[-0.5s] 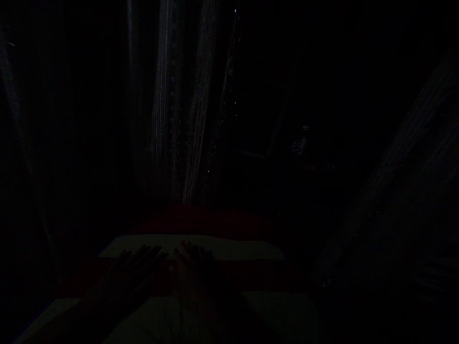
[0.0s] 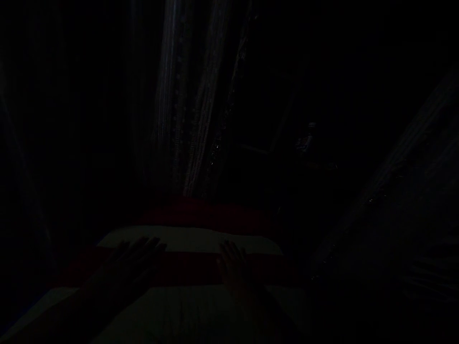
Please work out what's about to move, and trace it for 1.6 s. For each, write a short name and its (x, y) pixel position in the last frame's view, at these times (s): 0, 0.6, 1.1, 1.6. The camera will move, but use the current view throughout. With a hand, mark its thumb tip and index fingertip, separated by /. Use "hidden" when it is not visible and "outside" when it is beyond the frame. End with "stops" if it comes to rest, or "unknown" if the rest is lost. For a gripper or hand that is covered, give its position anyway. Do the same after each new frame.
red cloth strip: (183, 269) (203, 268) (198, 266) (200, 266)
left hand: (148, 268)/(163, 248) (151, 272)/(164, 253) (159, 268)/(168, 246) (152, 270)/(164, 251)
right hand: (220, 260)/(219, 246) (156, 254)/(161, 239) (223, 261)/(216, 253) (166, 255)/(172, 239)

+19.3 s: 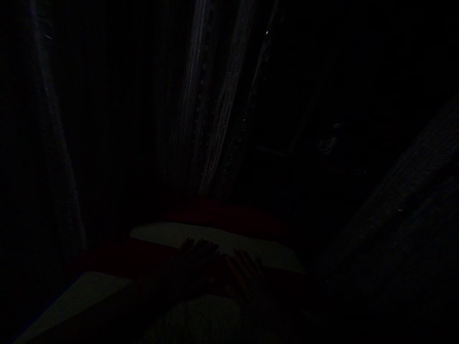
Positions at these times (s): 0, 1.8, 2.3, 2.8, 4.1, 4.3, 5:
red cloth strip: (197, 270) (203, 260) (210, 262) (212, 259) (210, 259) (211, 258) (215, 260)
left hand: (218, 279)/(224, 252) (213, 265)/(216, 245) (124, 238)/(132, 227) (221, 269)/(226, 247) (225, 274)/(225, 247) (225, 274)/(224, 247) (225, 278)/(224, 247)

